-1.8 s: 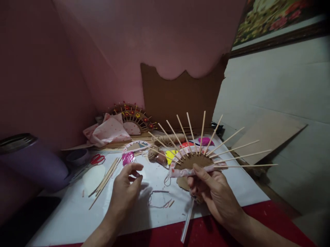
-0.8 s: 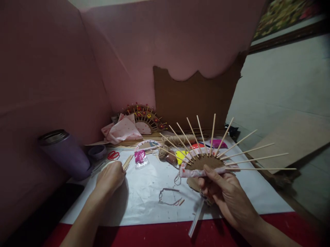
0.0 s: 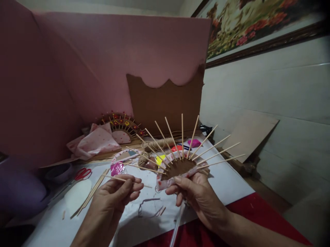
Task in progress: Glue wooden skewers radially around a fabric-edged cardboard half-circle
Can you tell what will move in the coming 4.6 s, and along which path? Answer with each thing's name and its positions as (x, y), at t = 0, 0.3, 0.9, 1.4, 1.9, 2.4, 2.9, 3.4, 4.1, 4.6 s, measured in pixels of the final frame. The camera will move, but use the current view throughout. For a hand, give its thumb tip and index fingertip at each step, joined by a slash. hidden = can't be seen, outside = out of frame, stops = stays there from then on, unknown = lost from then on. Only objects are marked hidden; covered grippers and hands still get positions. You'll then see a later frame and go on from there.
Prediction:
fabric-edged cardboard half-circle with skewers: (178, 169) (177, 173) (173, 178) (171, 181) (171, 180) (170, 180) (170, 181) stops
wooden skewer: (128, 181) (127, 184) (129, 190) (129, 191) (128, 190) (128, 191) (127, 192) (127, 192) (124, 195) (124, 195)
left hand: (138, 180)/(134, 179) (135, 181)/(132, 184) (142, 186)/(140, 189) (142, 186)/(138, 191) (141, 186)/(137, 191) (143, 187)/(140, 191) (141, 187)/(138, 191) (142, 187)/(139, 190) (150, 193)/(148, 193) (151, 191)/(149, 194)
right hand: (174, 174)/(176, 182) (172, 180)/(174, 188) (168, 187)/(163, 199) (166, 192)/(161, 203) (166, 192)/(160, 202) (166, 191)/(160, 205) (165, 193)/(159, 205) (165, 192)/(159, 207) (163, 195)/(155, 206) (162, 196)/(155, 207)

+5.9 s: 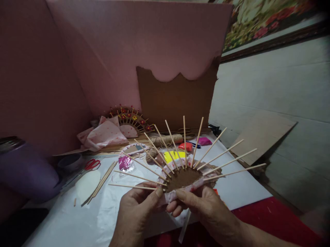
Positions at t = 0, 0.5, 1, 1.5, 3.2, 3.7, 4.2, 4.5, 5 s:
fabric-edged cardboard half-circle with skewers: (183, 179) (183, 178) (183, 178) (183, 178) (177, 172) (164, 169) (145, 164) (132, 158) (131, 161)
wooden skewer: (137, 187) (137, 184) (138, 186) (138, 186) (127, 171) (118, 167) (102, 157) (83, 155) (87, 157)
floral hot glue gun: hidden hidden hidden hidden (199, 172) (199, 172) (199, 172) (202, 189) (228, 198)
right hand: (177, 190)/(169, 203) (177, 189)/(170, 201) (176, 190)/(168, 203) (176, 190)/(169, 202) (180, 177)/(178, 203) (177, 170)/(174, 184) (174, 197)/(170, 190) (207, 191)/(206, 178) (227, 210)/(220, 199)

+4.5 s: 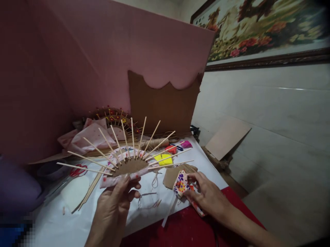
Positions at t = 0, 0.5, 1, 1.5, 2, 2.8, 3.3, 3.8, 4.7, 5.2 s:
fabric-edged cardboard half-circle with skewers: (130, 167) (128, 170) (142, 179) (142, 183) (142, 186) stops
floral hot glue gun: (184, 188) (201, 193) (172, 203) (149, 188) (147, 189) (148, 185) (149, 181) (149, 183) (151, 183) (149, 185)
left hand: (130, 175)/(133, 177) (129, 176)/(133, 179) (143, 184)/(146, 188) (149, 190)/(153, 192) (151, 192)/(153, 197) (150, 189)/(154, 195) (149, 188)/(154, 195) (152, 190)/(154, 195) (153, 191)/(154, 195) (153, 192)/(154, 197)
right hand: (187, 188)/(187, 178) (200, 201)/(196, 193) (186, 208)/(172, 205) (155, 200)/(160, 212) (153, 200)/(161, 212) (153, 196)/(162, 209) (155, 189)/(167, 203) (154, 192)/(166, 204) (157, 194)/(164, 203) (154, 198)/(162, 207)

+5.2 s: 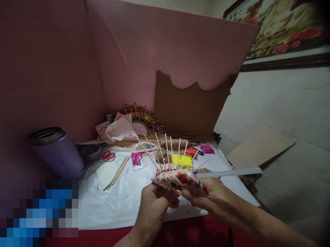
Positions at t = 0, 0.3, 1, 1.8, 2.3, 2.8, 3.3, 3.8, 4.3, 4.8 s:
right hand: (183, 192)/(188, 204) (184, 191)/(189, 200) (185, 188)/(196, 198) (185, 185)/(196, 198) (184, 187)/(197, 198) (184, 188)/(195, 200) (184, 185)/(192, 197) (180, 189)/(192, 202) (179, 189)/(188, 206) (180, 190)/(191, 205)

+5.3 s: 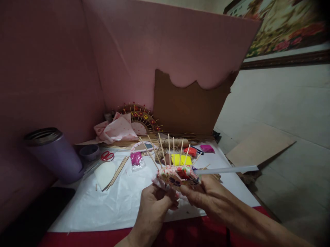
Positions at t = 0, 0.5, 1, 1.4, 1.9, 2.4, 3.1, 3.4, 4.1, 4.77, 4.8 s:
fabric-edged cardboard half-circle with skewers: (167, 181) (168, 181) (167, 181) (167, 182) (168, 181) (167, 181) (168, 179) (167, 179) (168, 179) (162, 169) (157, 165)
floral hot glue gun: (180, 175) (181, 175) (181, 175) (182, 176) (180, 180) (180, 180) (182, 173) (186, 173) (183, 174) (227, 165) (232, 166)
left hand: (178, 188)/(178, 193) (177, 188)/(177, 193) (178, 189)/(177, 194) (178, 188)/(177, 193) (178, 189)/(177, 193) (178, 188)/(177, 192) (177, 188)/(178, 192) (178, 186)/(178, 192) (178, 187)/(179, 192) (164, 174)/(164, 178) (161, 172)/(160, 174)
right hand: (182, 187)/(192, 201) (182, 187)/(190, 203) (181, 188)/(191, 205) (183, 189)/(190, 203) (180, 193)/(188, 206) (181, 192)/(192, 208) (183, 185)/(192, 200) (185, 182)/(199, 199) (186, 185)/(187, 195) (225, 176)/(221, 192) (232, 176)/(225, 190)

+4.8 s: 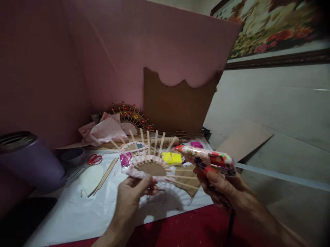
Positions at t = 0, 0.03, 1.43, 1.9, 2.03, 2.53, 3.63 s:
fabric-edged cardboard half-circle with skewers: (150, 169) (145, 165) (164, 167) (182, 159) (183, 158) (188, 158) (178, 170)
floral hot glue gun: (210, 161) (215, 161) (191, 187) stops
wooden skewer: hidden hidden hidden hidden (113, 165) (116, 154) (145, 173)
left hand: (152, 175)/(153, 178) (149, 172)/(149, 175) (164, 183)/(165, 182) (106, 172)/(112, 176) (109, 173)/(114, 175) (120, 156)/(118, 155) (156, 171)/(151, 176)
right hand: (208, 171)/(206, 187) (214, 171)/(209, 185) (171, 169)/(169, 176) (187, 160)/(188, 165) (190, 160)/(191, 165) (191, 159)/(189, 166) (180, 171)/(179, 177)

